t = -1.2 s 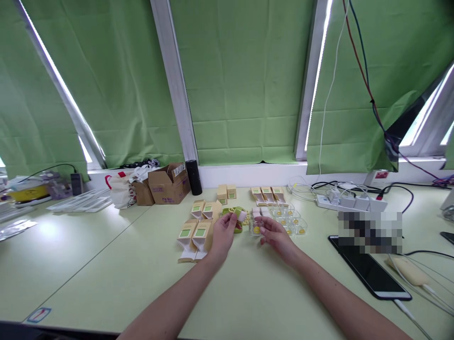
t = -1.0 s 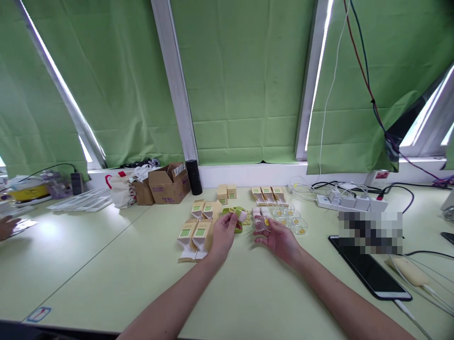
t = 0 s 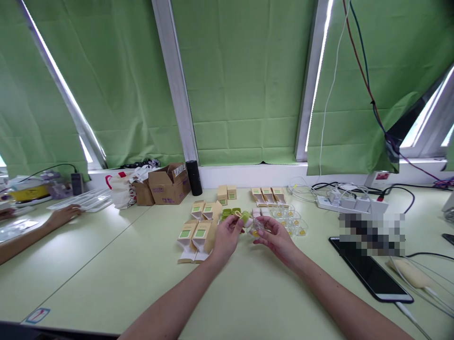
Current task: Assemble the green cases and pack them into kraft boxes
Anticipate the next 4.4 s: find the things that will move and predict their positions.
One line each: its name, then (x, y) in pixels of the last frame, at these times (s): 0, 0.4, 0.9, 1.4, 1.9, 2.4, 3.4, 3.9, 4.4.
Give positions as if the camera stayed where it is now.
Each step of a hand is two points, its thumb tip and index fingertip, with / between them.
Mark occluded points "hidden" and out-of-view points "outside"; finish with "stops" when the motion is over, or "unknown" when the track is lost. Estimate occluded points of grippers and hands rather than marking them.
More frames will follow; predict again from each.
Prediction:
green case lid with white insert: (245, 218) (248, 218) (250, 220) (250, 221) (252, 224) (254, 223) (261, 220) (254, 226) (251, 224)
clear plastic case base: (256, 229) (254, 229) (254, 230) (254, 230) (253, 232) (255, 230) (261, 226) (257, 219) (256, 229)
left hand: (245, 219)/(245, 221) (248, 222)/(248, 223) (250, 223)/(248, 224) (251, 225)/(250, 225) (254, 229)/(249, 218) (254, 232)/(250, 220) (248, 228)/(249, 223) (255, 233)/(249, 216) (249, 235)/(250, 218)
right hand: (259, 231)/(258, 221) (258, 231)/(257, 223) (257, 234)/(257, 223) (255, 237)/(257, 222) (255, 235)/(257, 220) (257, 232)/(257, 220) (268, 222)/(261, 213) (260, 231)/(265, 211) (259, 235)/(258, 215)

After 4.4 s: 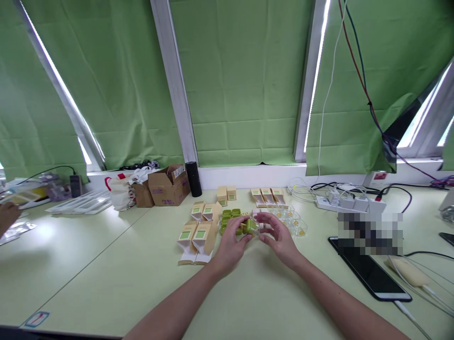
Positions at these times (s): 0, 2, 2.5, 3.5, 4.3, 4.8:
green case lid with white insert: (251, 225) (251, 243) (255, 244) stops
clear plastic case base: (256, 230) (252, 251) stops
small kraft box with green label: (257, 195) (241, 211) (240, 207) (254, 230) (243, 219) (242, 214)
left hand: (249, 236)/(250, 219) (231, 210)/(243, 218) (236, 214)/(240, 210) (246, 233)/(245, 223) (246, 231)/(236, 212) (239, 222)/(229, 210)
right hand: (259, 235)/(258, 216) (256, 245)/(253, 252) (266, 235)/(261, 225) (267, 236)/(261, 222) (268, 230)/(263, 219) (266, 231)/(262, 217)

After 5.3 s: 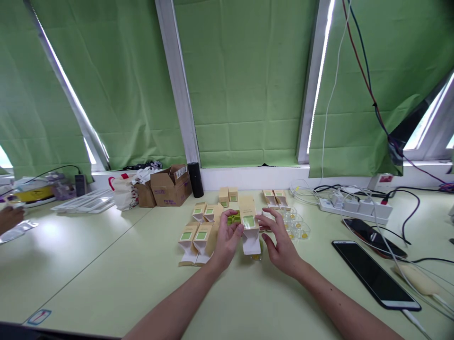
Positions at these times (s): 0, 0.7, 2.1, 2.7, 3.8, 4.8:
left hand: (245, 225)/(237, 215) (249, 232)/(246, 218) (250, 232)/(248, 221) (260, 250)/(251, 214) (250, 233)/(245, 218) (250, 231)/(246, 219)

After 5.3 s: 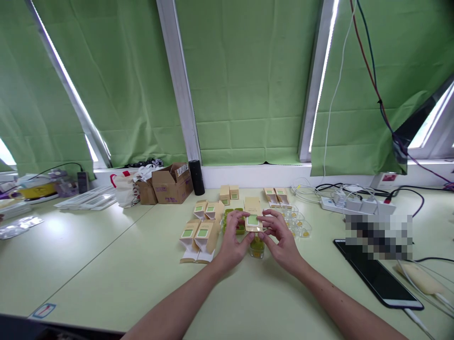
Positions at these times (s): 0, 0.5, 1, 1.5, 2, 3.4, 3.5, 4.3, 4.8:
green case lid with white insert: (257, 244) (257, 244) (257, 244) (257, 244) (257, 243) (268, 237) (268, 237) (268, 236) (269, 233)
clear plastic case base: (257, 253) (257, 253) (257, 253) (257, 253) (256, 253) (268, 246) stops
small kraft box with green label: (253, 216) (252, 216) (252, 215) (254, 207) (242, 210) (255, 237) stops
left hand: (254, 231)/(249, 217) (253, 230)/(248, 218) (252, 228)/(248, 217) (252, 230)/(246, 211) (247, 221)/(238, 213) (249, 237)/(247, 221) (248, 234)/(249, 228) (246, 231)/(247, 217) (244, 236)/(248, 217)
right hand: (261, 232)/(258, 221) (261, 230)/(257, 223) (261, 230)/(257, 222) (260, 237)/(252, 221) (260, 245)/(249, 226) (271, 242)/(268, 236) (271, 242)/(268, 236) (271, 242)/(267, 236) (272, 239)/(269, 232)

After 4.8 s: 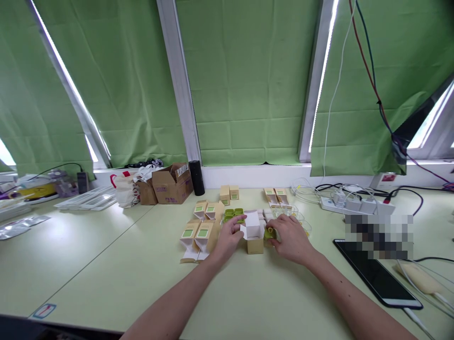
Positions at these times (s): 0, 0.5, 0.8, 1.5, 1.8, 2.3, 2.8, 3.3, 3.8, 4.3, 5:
green case lid with white insert: (270, 233) (272, 213) (262, 220) (259, 226) (258, 229) (255, 233) (256, 237) stops
clear plastic case base: (268, 243) (264, 214) (253, 221) (253, 230) (253, 234) hidden hidden hidden hidden hidden hidden
left hand: (244, 236)/(248, 218) (245, 237)/(248, 218) (246, 235)/(249, 217) (246, 235)/(250, 217) (246, 235)/(250, 217) (246, 236)/(250, 218) (247, 237)/(251, 218) (248, 237)/(251, 218) (249, 236)/(252, 218) (247, 226)/(250, 219) (255, 230)/(250, 220)
right hand: (273, 239)/(269, 232) (274, 220)/(272, 206) (265, 226)/(261, 214) (262, 230)/(257, 222) (260, 236)/(259, 228) (262, 231)/(258, 234) (260, 231)/(258, 235) (260, 233)/(257, 238) (261, 232)/(256, 237) (271, 225)/(266, 221) (269, 227)/(268, 218)

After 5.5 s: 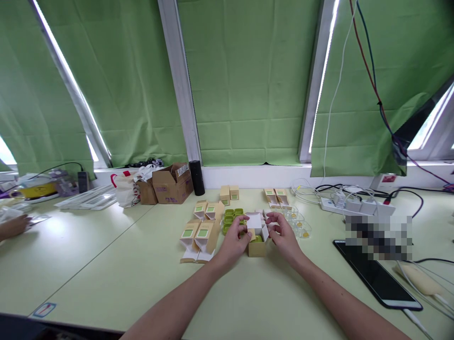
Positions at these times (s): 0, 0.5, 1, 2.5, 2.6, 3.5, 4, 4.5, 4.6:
left hand: (256, 233)/(250, 221) (255, 233)/(249, 221) (257, 233)/(250, 221) (255, 235)/(251, 231) stops
right hand: (269, 229)/(267, 217) (264, 229)/(264, 219) (261, 230)/(263, 220) (262, 232)/(261, 222) (265, 231)/(263, 223) (261, 238)/(263, 239) (263, 241)/(264, 244) (264, 243)/(265, 248) (265, 244)/(265, 249)

